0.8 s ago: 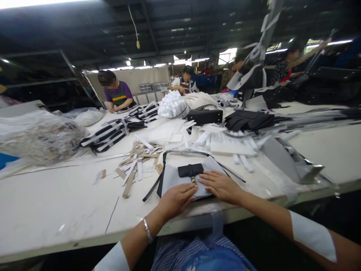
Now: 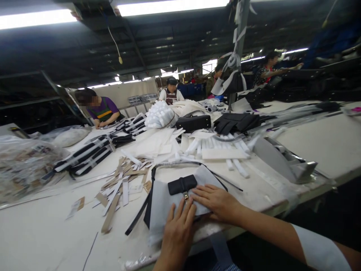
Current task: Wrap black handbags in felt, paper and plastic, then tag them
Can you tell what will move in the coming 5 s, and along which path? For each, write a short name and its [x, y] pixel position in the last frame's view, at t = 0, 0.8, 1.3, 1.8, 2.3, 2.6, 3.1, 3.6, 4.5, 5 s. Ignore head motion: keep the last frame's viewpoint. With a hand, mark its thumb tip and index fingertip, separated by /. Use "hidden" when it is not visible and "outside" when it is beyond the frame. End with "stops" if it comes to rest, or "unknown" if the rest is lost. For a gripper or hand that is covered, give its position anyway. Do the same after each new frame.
white rectangular foam pad: [223, 154] [223, 154] [215, 148] [187, 199] [186, 197] [187, 197] [188, 199] [190, 199] [184, 195] [178, 195]
left hand: [194, 220]/[197, 205] [183, 219]/[199, 206] [186, 218]/[199, 205] [191, 219]/[198, 207] [192, 218]/[197, 207] [190, 218]/[195, 210] [192, 215]/[195, 200] [200, 218]/[203, 196] [198, 218]/[196, 191] [180, 209]/[188, 189]
right hand: [203, 219]/[191, 197] [224, 167]/[217, 158] [216, 158]/[204, 147] [197, 203]/[183, 191] [196, 204]/[184, 193] [192, 208]/[183, 196] [192, 209]/[185, 199] [228, 212]/[218, 206] [224, 219]/[222, 212] [217, 233]/[209, 210]

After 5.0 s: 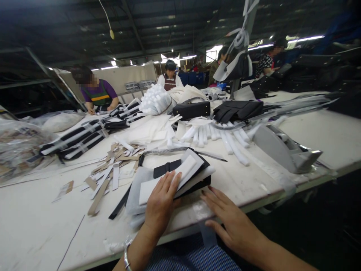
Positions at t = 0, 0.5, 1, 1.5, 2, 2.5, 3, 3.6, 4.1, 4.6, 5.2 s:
black handbag with grey felt cover: [170, 183] [172, 183] [171, 185] [163, 191] stops
white rectangular foam pad: [169, 181] [172, 184] [175, 187] [167, 194] stops
translucent white paper strip: [206, 230] [206, 230] [206, 230] [180, 157] [178, 153] [181, 149] [179, 150] [182, 148] [197, 186] [198, 197] [200, 199]
left hand: [170, 195]/[180, 175] [176, 194]/[183, 179] [181, 196]/[189, 184] [172, 204]/[182, 191] [172, 204]/[181, 191] [171, 204]/[182, 190] [172, 203]/[182, 190] [171, 203]/[181, 190] [173, 202]/[182, 189] [176, 205]/[189, 190] [189, 210]/[194, 193]
right hand: [207, 219]/[201, 197] [205, 200]/[199, 199] [180, 156]/[187, 157] [181, 159]/[182, 158] [173, 155]/[172, 146] [183, 140]/[181, 139] [176, 155]/[180, 144] [178, 148]/[185, 132] [204, 194]/[182, 192] [206, 202]/[187, 198] [208, 193]/[202, 196]

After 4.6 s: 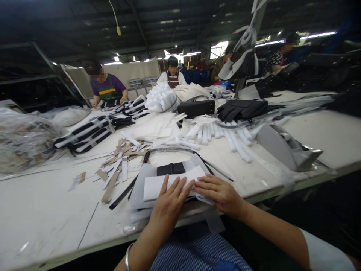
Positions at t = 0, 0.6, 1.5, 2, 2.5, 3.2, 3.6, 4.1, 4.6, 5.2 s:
translucent white paper strip: [202, 190] [203, 192] [204, 192] [205, 193] [211, 213] [211, 226] [204, 195] [203, 193] [201, 184] [204, 185]
left hand: [182, 196]/[194, 182] [194, 200]/[199, 185] [194, 199]/[199, 185] [196, 200]/[198, 184] [196, 200]/[198, 183] [195, 199]/[198, 184] [196, 199]/[198, 184] [201, 199]/[197, 182] [196, 193]/[198, 183] [195, 194]/[200, 184]
right hand: [210, 193]/[193, 189] [213, 185]/[207, 187] [214, 177]/[206, 170] [216, 215]/[204, 211] [220, 215]/[208, 213] [226, 248]/[216, 240] [210, 196]/[201, 197] [210, 198]/[202, 198] [211, 191]/[204, 186] [221, 186]/[213, 184]

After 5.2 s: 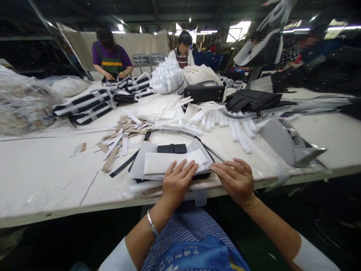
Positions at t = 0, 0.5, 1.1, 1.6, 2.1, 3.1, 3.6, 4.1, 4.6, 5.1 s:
translucent white paper strip: [202, 167] [200, 194] [209, 210] [199, 164] [197, 164] [201, 161] stops
piece of clear tape: hidden hidden hidden hidden hidden [307, 137] [308, 136] [316, 151] [324, 167] [263, 175]
right hand: [219, 169]/[211, 166] [211, 196]/[199, 193] [215, 210]/[202, 207] [203, 160]/[194, 163] [193, 162]/[194, 158] [300, 129]/[305, 138] [299, 126]/[302, 135] unknown

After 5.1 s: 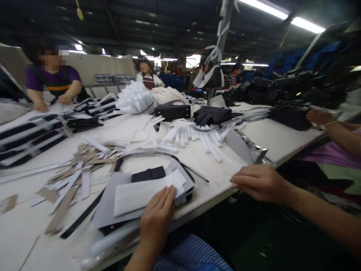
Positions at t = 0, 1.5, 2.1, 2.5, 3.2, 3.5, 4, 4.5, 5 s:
piece of clear tape: [232, 185] [174, 186] [172, 184] [174, 181] [174, 184] [170, 180] [172, 180] stops
left hand: [171, 200]/[175, 188] [172, 202]/[177, 190] [170, 201]/[176, 191] [170, 202]/[176, 190] [171, 203]/[177, 191] [170, 202]/[177, 190] [171, 202]/[178, 191] [148, 215]/[154, 195] [125, 212]/[139, 198]
right hand: [237, 184]/[231, 183] [173, 184]/[172, 180] [170, 183]/[170, 171] [165, 173]/[166, 169] [170, 184]/[158, 163] [167, 175]/[160, 169] [164, 163]/[161, 165] [183, 201]/[171, 188] [184, 205]/[172, 200]

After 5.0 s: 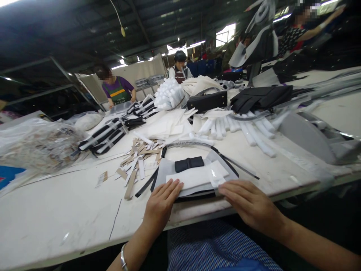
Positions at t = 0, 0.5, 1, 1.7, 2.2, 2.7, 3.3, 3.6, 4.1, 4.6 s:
black handbag with grey felt cover: [191, 175] [192, 174] [183, 166] [187, 168] [186, 168] [186, 168] [191, 153] [196, 152] [223, 182] [213, 181]
white rectangular foam pad: [196, 178] [195, 175] [186, 163] [190, 165] [189, 164] [188, 163] [195, 147] [200, 145] [227, 181] [219, 183]
translucent white paper strip: [215, 176] [216, 175] [204, 148] [208, 151] [207, 151] [206, 152] [213, 136] [218, 132] [254, 176] hidden
translucent white paper strip: [310, 166] [310, 166] [310, 166] [323, 176] [300, 197] [252, 203] [208, 208] [202, 207] [212, 231] [188, 153]
left hand: [172, 193]/[182, 184] [173, 194]/[180, 182] [171, 191]/[170, 179] [173, 191]/[174, 178] [173, 191]/[174, 178] [171, 191]/[173, 178] [177, 178]/[177, 163] [183, 176]/[183, 162] [203, 202]/[212, 193] [203, 201]/[213, 192]
right hand: [228, 198]/[215, 191] [219, 216]/[218, 204] [213, 198]/[208, 186] [296, 152]/[292, 153] [275, 162]/[269, 163] [245, 191]/[238, 190] [199, 174]/[193, 167] [201, 203]/[193, 184] [227, 207]/[214, 203] [187, 151]/[189, 148]

